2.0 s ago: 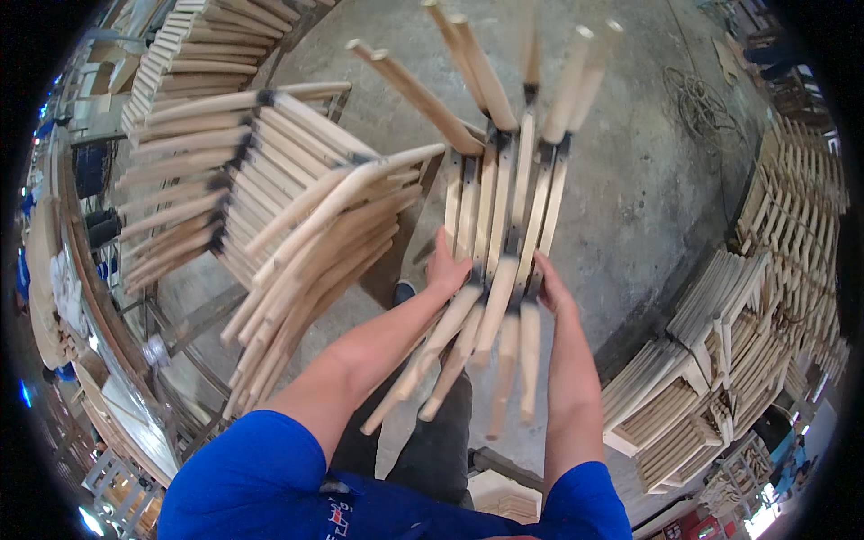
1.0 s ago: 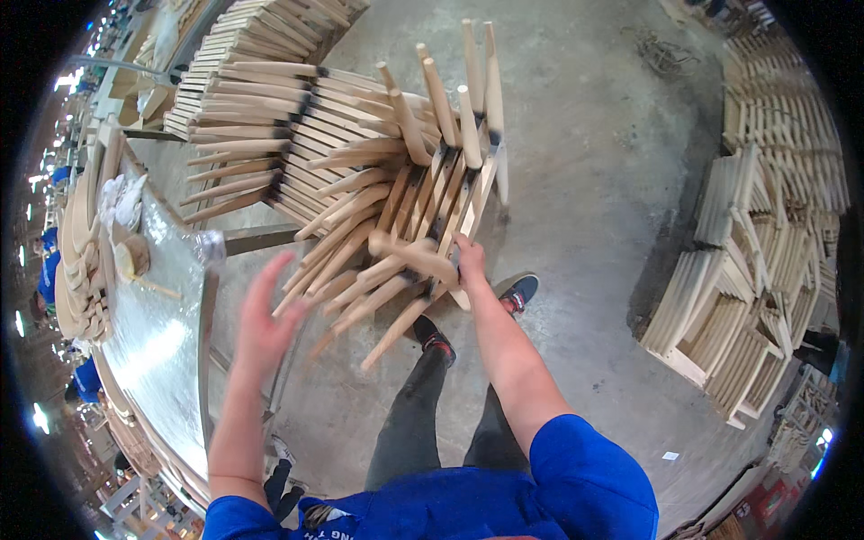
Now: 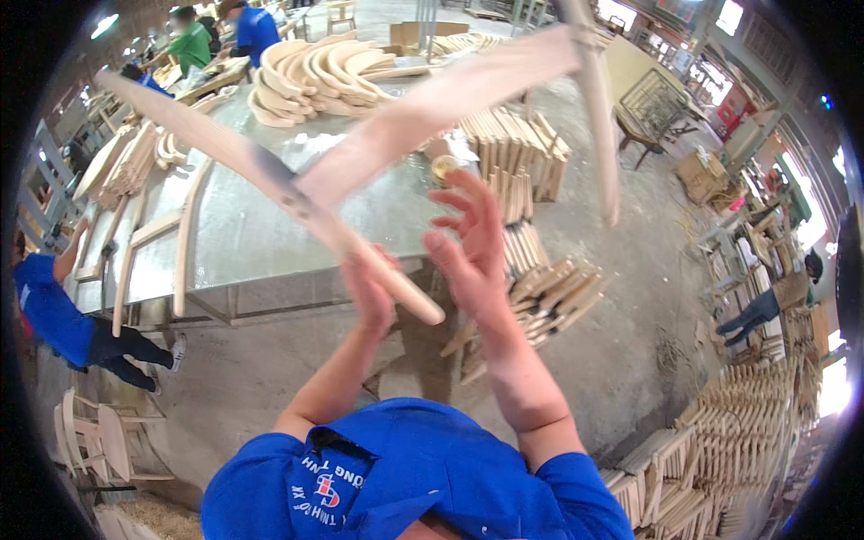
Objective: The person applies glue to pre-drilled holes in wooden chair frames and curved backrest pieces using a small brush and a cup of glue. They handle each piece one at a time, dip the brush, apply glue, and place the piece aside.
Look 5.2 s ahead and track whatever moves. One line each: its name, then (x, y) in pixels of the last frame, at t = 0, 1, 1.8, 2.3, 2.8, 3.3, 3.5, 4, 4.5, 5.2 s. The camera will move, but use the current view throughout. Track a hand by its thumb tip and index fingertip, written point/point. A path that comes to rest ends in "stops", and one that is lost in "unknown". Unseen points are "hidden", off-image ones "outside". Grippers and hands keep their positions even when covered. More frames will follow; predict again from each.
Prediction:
H-shaped wooden chair frame: (432, 115) (280, 248) (290, 232) (287, 219) (281, 204) stops
U-shaped wooden chair frame: (458, 97) (417, 86) (415, 59) outside (181, 121) (257, 178) (260, 183) stops
glue cup with cardboard flap: (443, 166) (443, 166) (443, 166) (443, 166) (443, 166) (443, 166) (443, 166) (438, 171) (381, 176) (193, 230)
thin wooden glue brush: (451, 201) (451, 201) (451, 201) (451, 201) (451, 201) (451, 201) (451, 201) (461, 181) (410, 154) (222, 194)
left hand: (363, 253)/(369, 249) (235, 282)/(215, 266) (241, 278)/(221, 269) (230, 228)/(211, 225) (168, 231)/(166, 234) (210, 262)/(202, 261) (232, 224)/(224, 215) (429, 168)/(429, 176) (366, 178)/(374, 183) (192, 242)/(200, 238)
right hand: (434, 236)/(461, 179) (383, 115)/(381, 121) (368, 54)/(377, 54) (251, 108)/(256, 88) (313, 137)/(322, 113) (333, 220)/(343, 208) (381, 202)/(382, 204) (480, 193)/(475, 193) (404, 156)/(408, 159) (220, 192)/(226, 198)

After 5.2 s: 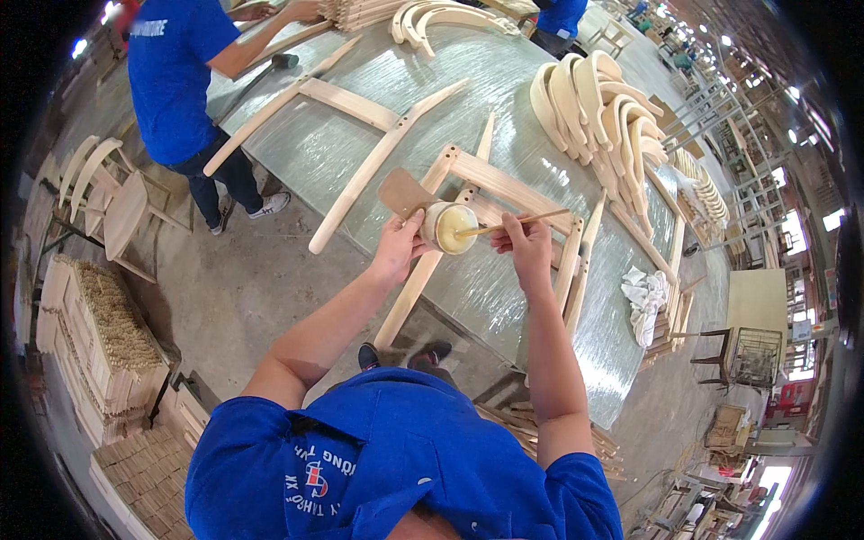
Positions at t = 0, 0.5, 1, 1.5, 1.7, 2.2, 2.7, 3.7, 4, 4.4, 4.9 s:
glue cup with cardboard flap: (452, 228) (459, 183) (426, 177) (414, 195) (412, 196) (415, 197) (413, 201) (409, 216) (411, 215) (418, 196) (432, 203)
thin wooden glue brush: (513, 221) (495, 194) (500, 133) (475, 127) (476, 124) (467, 122) (463, 127) (486, 179) (491, 181) (485, 191) (497, 220)
left hand: (421, 210)/(431, 209) (423, 182)/(431, 184) (396, 184)/(407, 185) (385, 202)/(397, 201) (385, 204)/(398, 203) (385, 206)/(396, 205) (384, 209)/(396, 209) (377, 219)/(388, 222) (377, 216)/(388, 219) (381, 191)/(386, 189) (399, 201)/(407, 201)
right hand: (512, 214)/(509, 223) (514, 194)/(511, 200) (495, 131)/(496, 138) (464, 133)/(471, 135) (469, 127)/(474, 129) (458, 126)/(464, 130) (455, 132)/(462, 134) (484, 176)/(486, 177) (488, 178)/(488, 178) (478, 189)/(481, 193) (506, 216)/(505, 216)

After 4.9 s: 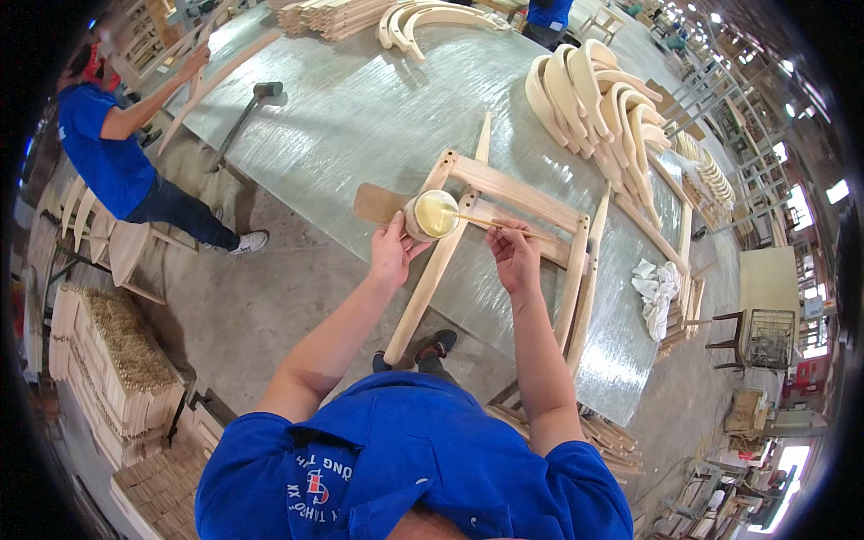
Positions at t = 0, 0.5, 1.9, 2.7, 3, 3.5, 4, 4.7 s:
glue cup with cardboard flap: (433, 215) (439, 212) (428, 251) (433, 256) (428, 255) (429, 255) (446, 231) (549, 248)
thin wooden glue brush: (502, 227) (520, 207) (492, 175) (482, 175) (505, 208) (510, 233) (515, 226) (602, 267)
left hand: (400, 213)/(409, 212) (409, 210)/(416, 210) (397, 249)/(407, 252) (403, 251)/(412, 251) (398, 251)/(407, 253) (399, 249)/(407, 252) (416, 223)/(420, 218) (523, 241)/(526, 240)
right hand: (511, 221)/(511, 221) (521, 198)/(518, 208) (484, 178)/(490, 180) (481, 179)/(485, 181) (515, 202)/(512, 207) (514, 225)/(512, 225) (526, 220)/(522, 223) (615, 265)/(611, 266)

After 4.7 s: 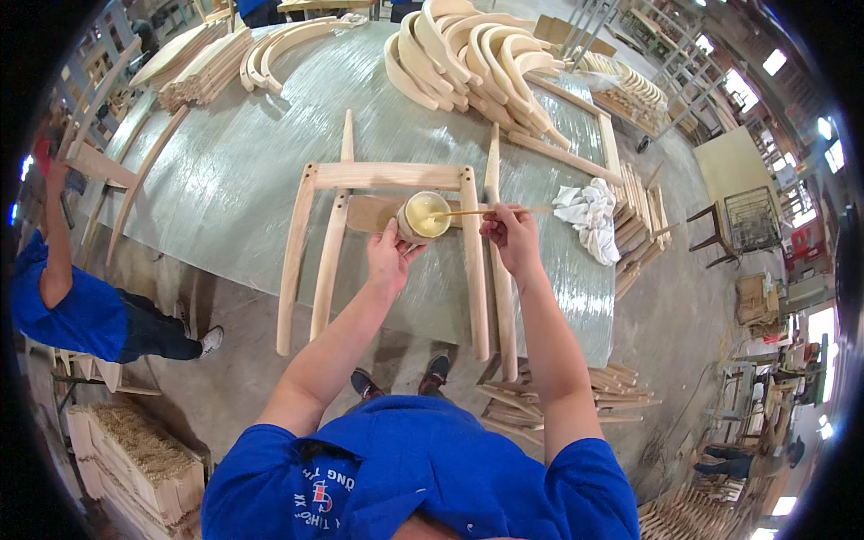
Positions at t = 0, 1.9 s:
thin wooden glue brush: (486, 212) (476, 151)
left hand: (393, 220)/(400, 217) (400, 241)/(409, 237)
right hand: (499, 204)/(497, 207) (473, 149)/(479, 148)

